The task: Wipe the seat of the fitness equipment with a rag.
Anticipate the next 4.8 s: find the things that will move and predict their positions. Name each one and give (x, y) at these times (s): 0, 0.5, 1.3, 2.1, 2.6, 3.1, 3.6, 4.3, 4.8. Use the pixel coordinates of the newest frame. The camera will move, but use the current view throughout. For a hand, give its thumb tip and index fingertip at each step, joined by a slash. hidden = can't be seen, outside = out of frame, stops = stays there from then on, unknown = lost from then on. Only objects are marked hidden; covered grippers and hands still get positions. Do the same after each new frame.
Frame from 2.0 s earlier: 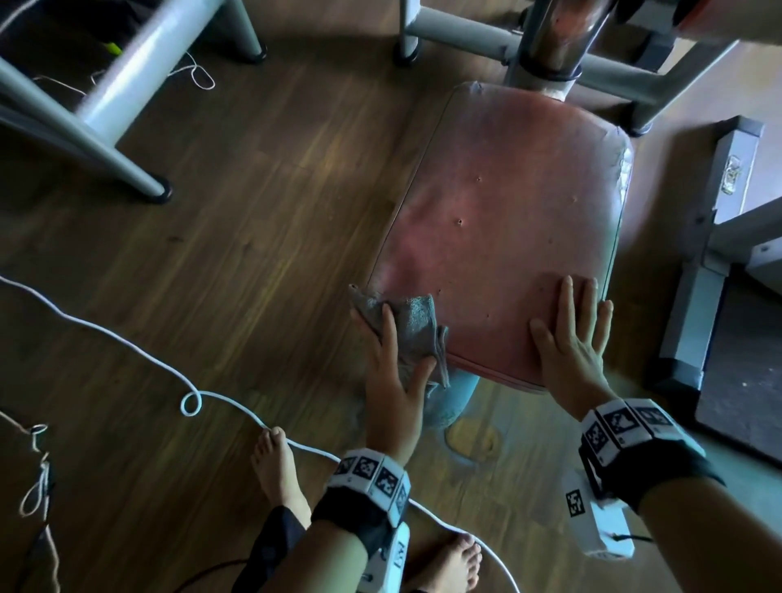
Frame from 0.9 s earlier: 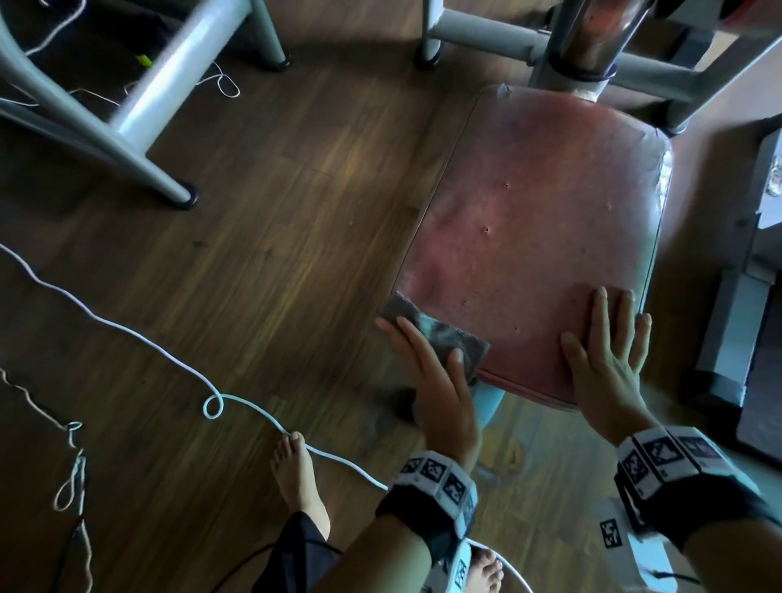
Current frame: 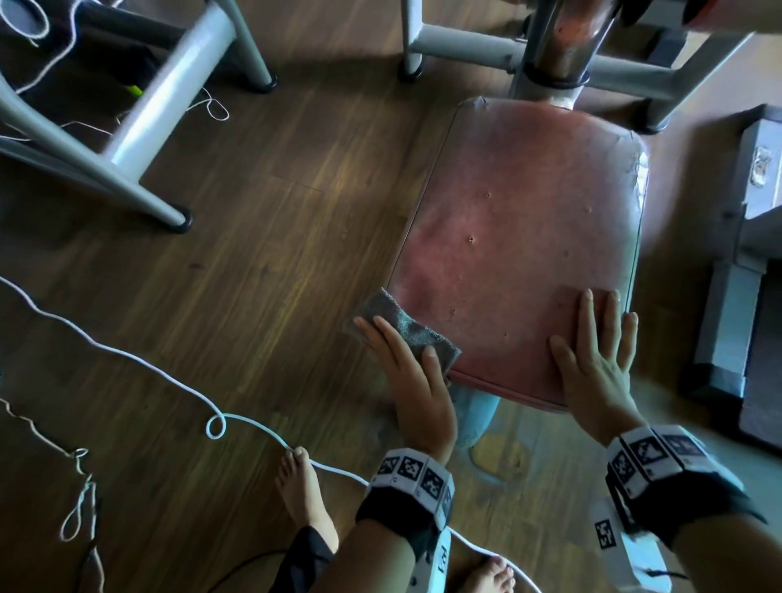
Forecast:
grey rag: (408, 330) (399, 301) (402, 281) (416, 254) (420, 255) (435, 207) (450, 168) (451, 168) (467, 127)
left hand: (427, 348)/(378, 320) (397, 305)/(369, 271) (410, 288)/(384, 242) (429, 267)/(410, 216) (424, 261)/(406, 210) (445, 220)/(424, 167) (457, 183)/(442, 132) (462, 187)/(446, 128) (475, 147)/(468, 92)
right hand: (554, 340)/(582, 296) (553, 339)/(581, 296) (557, 305)/(617, 280) (560, 302)/(620, 277) (558, 234)/(638, 231) (554, 243)/(638, 234) (554, 240)/(632, 234) stops

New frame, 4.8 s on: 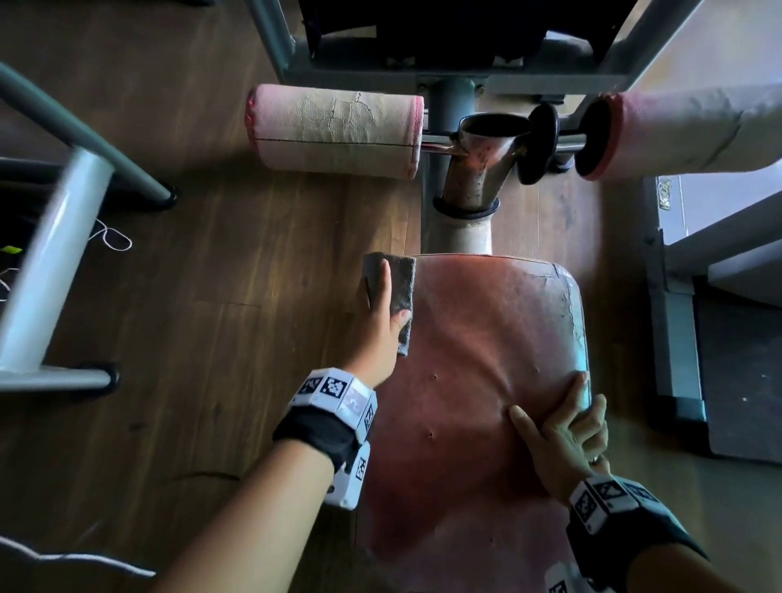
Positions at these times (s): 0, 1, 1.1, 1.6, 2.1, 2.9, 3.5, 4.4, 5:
grey rag: (393, 293) (396, 334) (394, 385) (393, 317) (394, 365) (404, 313) (421, 427) (461, 458) (542, 499)
left hand: (407, 309)/(385, 260) (413, 355)/(390, 302) (412, 409)/(384, 352) (415, 335)/(386, 286) (413, 388)/(392, 335) (432, 337)/(417, 292) (485, 475)/(465, 417) outside/(365, 486) outside/(370, 495)
right hand: (511, 403)/(584, 375) (512, 403)/(583, 375) (510, 403)/(582, 375) (510, 404)/(581, 375) (511, 402)/(582, 375) (512, 401)/(585, 375) (567, 538)/(599, 479) (440, 507)/(442, 441) (493, 513)/(524, 460)

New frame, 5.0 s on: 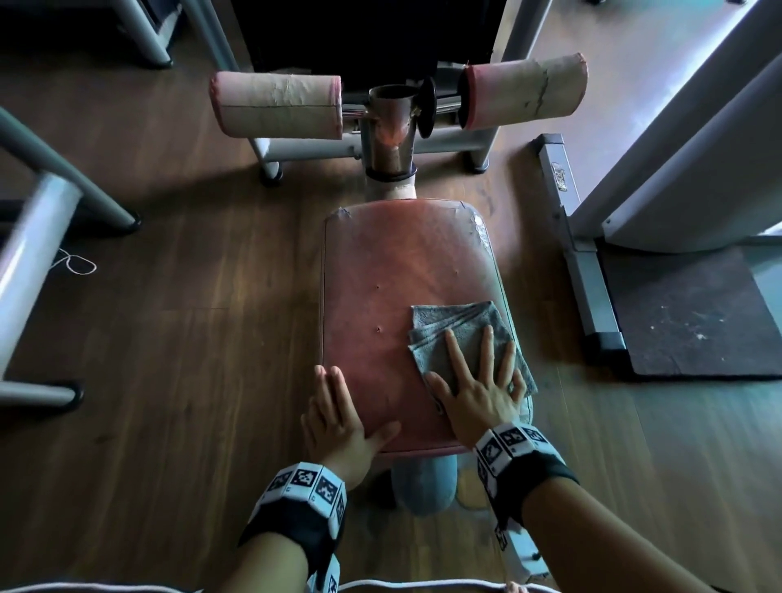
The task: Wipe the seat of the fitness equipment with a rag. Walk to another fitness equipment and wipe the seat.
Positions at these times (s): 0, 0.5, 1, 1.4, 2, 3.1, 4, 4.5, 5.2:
grey rag: (468, 352) (467, 368) hidden hidden hidden hidden hidden hidden hidden
right hand: (432, 370)/(451, 329) (470, 395)/(474, 364) unknown

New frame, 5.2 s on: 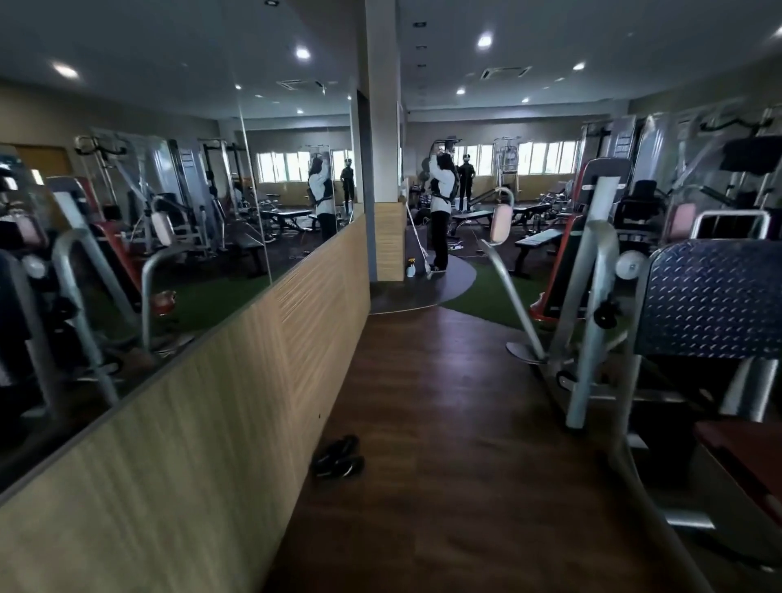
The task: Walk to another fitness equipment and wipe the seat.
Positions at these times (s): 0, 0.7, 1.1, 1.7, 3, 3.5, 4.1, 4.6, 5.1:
grey rag: hidden hidden hidden hidden hidden hidden (765, 433) (763, 466) outside

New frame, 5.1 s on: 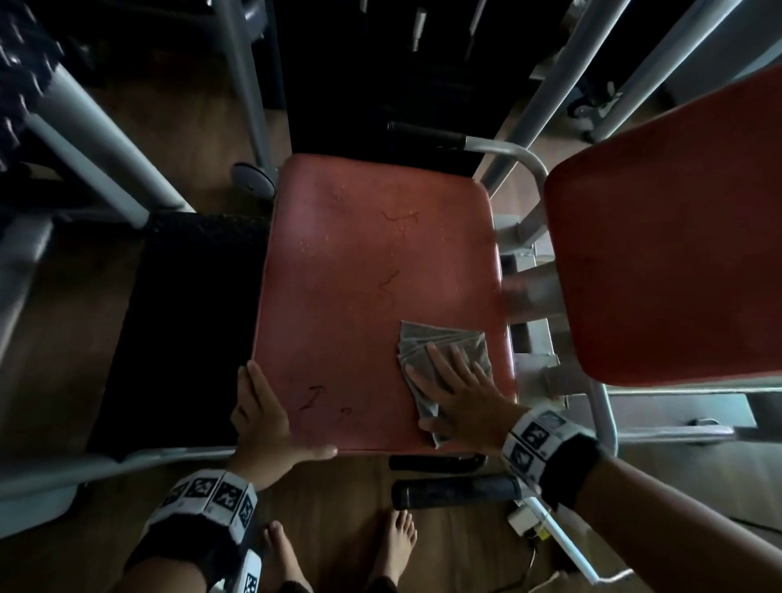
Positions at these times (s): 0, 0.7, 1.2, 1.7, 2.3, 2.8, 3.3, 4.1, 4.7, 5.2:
grey rag: (442, 367) (404, 390) (413, 415) (394, 419) (380, 420) (381, 420) (373, 408) (351, 395) (361, 401) (337, 400)
left hand: (337, 453)/(246, 361) (328, 453)/(245, 361) (327, 452)/(244, 362) (327, 453)/(246, 363) (327, 451)/(244, 364) (327, 451)/(244, 365) (328, 451)/(245, 365) (328, 453)/(244, 365) (329, 453)/(243, 365) (312, 443)/(248, 364)
right hand: (415, 418)/(410, 371) (417, 463)/(375, 411) (426, 459)/(371, 414) (391, 445)/(350, 402) (384, 431)/(337, 405) (392, 431)/(343, 407) (371, 409)/(338, 383) (355, 391)/(314, 379) (367, 404)/(319, 396) (350, 404)/(298, 393)

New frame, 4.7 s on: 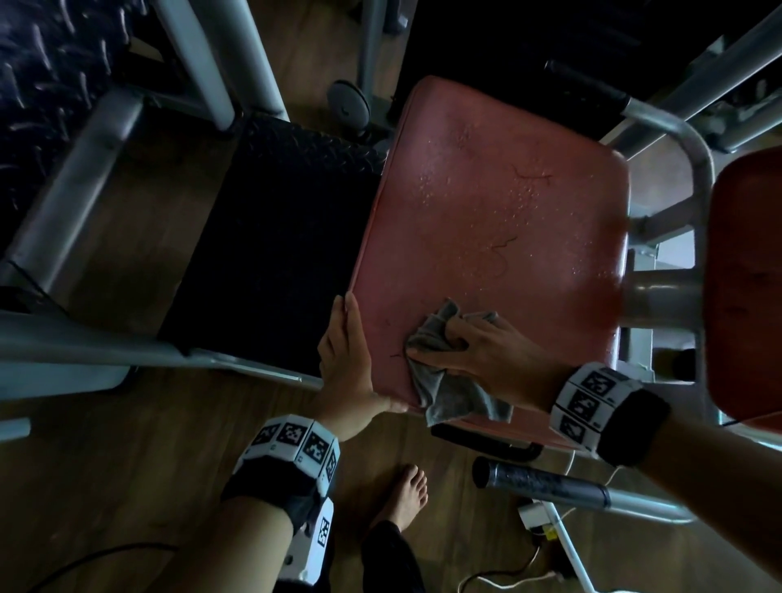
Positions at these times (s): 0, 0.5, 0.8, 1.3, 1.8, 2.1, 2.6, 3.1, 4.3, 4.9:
grey rag: (455, 364) (432, 356) (446, 367) (405, 353) (419, 243) (437, 143) (446, 116) (457, 319) (585, 393) (591, 377)
left hand: (414, 408)/(346, 294) (403, 394)/(348, 295) (334, 347)/(342, 313) (327, 308)/(343, 306) (359, 264)/(362, 246) (359, 267)/(363, 249) (359, 263)/(361, 252) (362, 268)/(348, 267) (447, 333)/(351, 252) (453, 333)/(354, 251)
right hand: (458, 368)/(413, 347) (442, 364)/(395, 338) (450, 374)/(403, 348) (408, 386)/(372, 355) (412, 269)/(387, 230) (420, 169)/(410, 125) (423, 120)/(433, 88) (433, 369)/(425, 313) (593, 377)/(599, 373) (593, 366)/(622, 353)

